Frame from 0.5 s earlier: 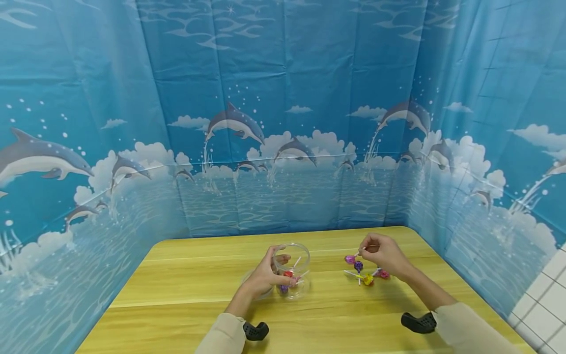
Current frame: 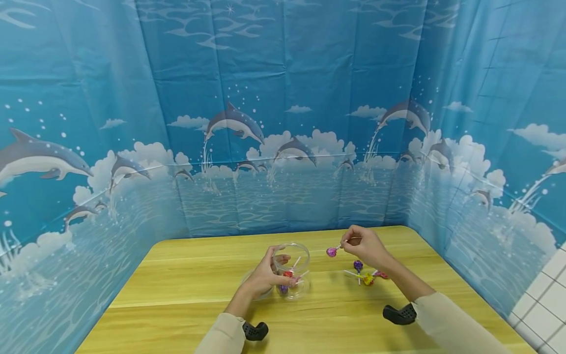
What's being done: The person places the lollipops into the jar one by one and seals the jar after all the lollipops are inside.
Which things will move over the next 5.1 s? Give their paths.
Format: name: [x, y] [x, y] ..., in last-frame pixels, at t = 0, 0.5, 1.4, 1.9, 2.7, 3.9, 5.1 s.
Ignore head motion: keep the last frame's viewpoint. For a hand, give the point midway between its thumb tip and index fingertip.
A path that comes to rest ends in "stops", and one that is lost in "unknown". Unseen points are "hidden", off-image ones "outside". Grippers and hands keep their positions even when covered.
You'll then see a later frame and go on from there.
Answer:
pink lollipop: [333, 252] [311, 245] [279, 260] hidden hidden [290, 277] [290, 277]
right hand: [351, 244] [330, 236] [291, 258] [285, 261] [291, 254] [330, 252] [387, 263]

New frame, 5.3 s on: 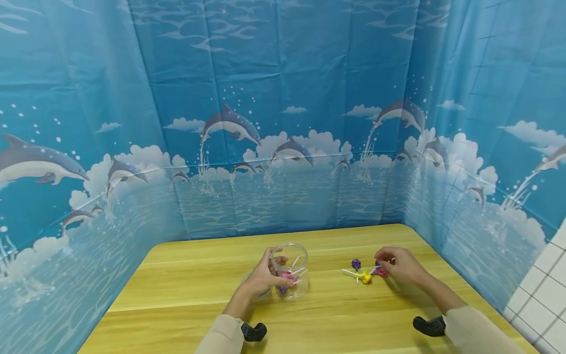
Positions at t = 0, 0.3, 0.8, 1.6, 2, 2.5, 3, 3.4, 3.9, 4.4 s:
purple lollipop: hidden hidden hidden [370, 261] [353, 256] [329, 248] [305, 245] [294, 251] [293, 261] [297, 271]
right hand: [385, 263] [384, 268] [384, 263] [377, 243] [362, 241] [339, 232] [314, 228] [303, 235] [297, 248] [298, 249]

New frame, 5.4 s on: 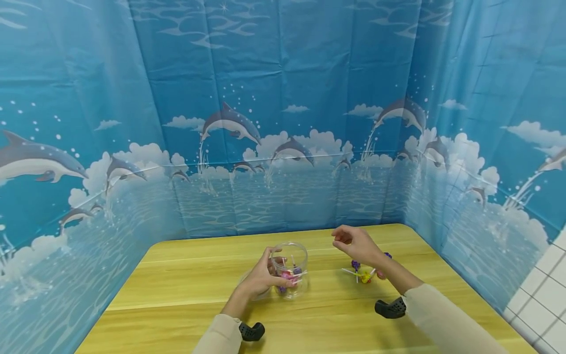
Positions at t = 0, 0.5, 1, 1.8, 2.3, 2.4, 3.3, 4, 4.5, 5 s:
purple lollipop: [387, 256] [387, 256] [387, 256] [387, 256] [383, 258] [383, 258] [374, 247] [344, 247] [322, 243] [298, 245]
right hand: [341, 241] [369, 237] [389, 245] [400, 267] [404, 266] [404, 266] [396, 255] [366, 251] [345, 244] [320, 243]

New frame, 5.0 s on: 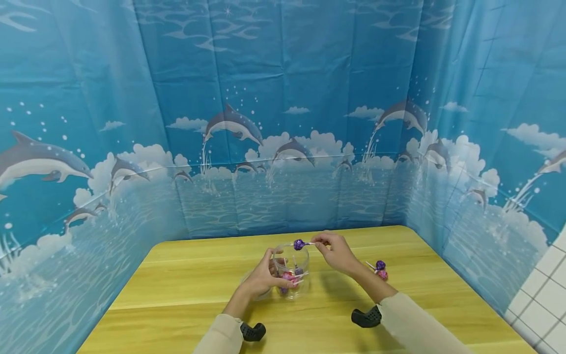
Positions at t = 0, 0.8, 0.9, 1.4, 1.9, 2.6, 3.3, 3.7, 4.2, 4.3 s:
purple lollipop: [300, 245] [281, 260] [280, 262] [282, 275] stops
right hand: [321, 243] [298, 253] [297, 254] [298, 251] [310, 248] [344, 244] [372, 254] [382, 270] stops

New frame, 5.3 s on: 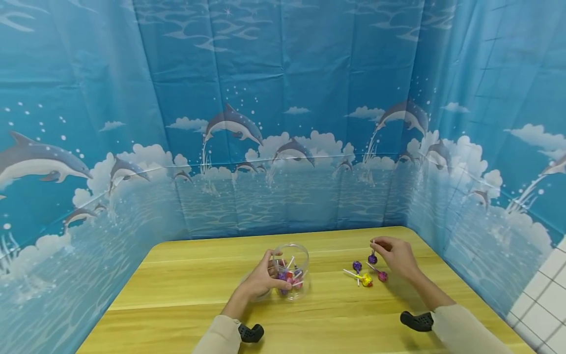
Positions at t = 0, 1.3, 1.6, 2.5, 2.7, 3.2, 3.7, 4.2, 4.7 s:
purple lollipop: [372, 258] [316, 239] [298, 241] hidden hidden hidden hidden hidden hidden
right hand: [379, 244] [329, 226] [310, 228] [286, 246] [286, 245] [287, 245] [298, 241] [313, 240] [336, 239]

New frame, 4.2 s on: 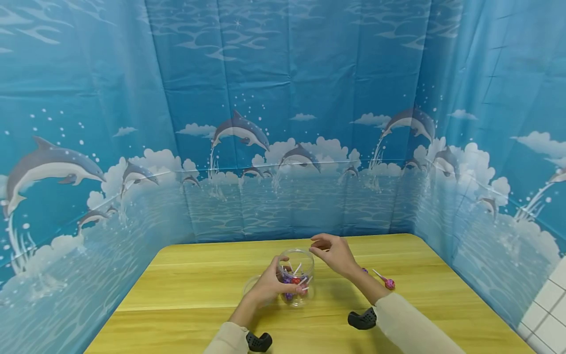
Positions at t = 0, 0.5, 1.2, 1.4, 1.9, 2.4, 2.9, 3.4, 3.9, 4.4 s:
pink lollipop: [389, 283] [389, 283] [389, 283] [389, 283] [389, 283] [383, 276] [378, 270] [380, 257] [376, 265] [368, 256]
right hand: [318, 245] [341, 245] [361, 245] [366, 247] [378, 254] [384, 268] [388, 272] [389, 260] [392, 257] [387, 252]

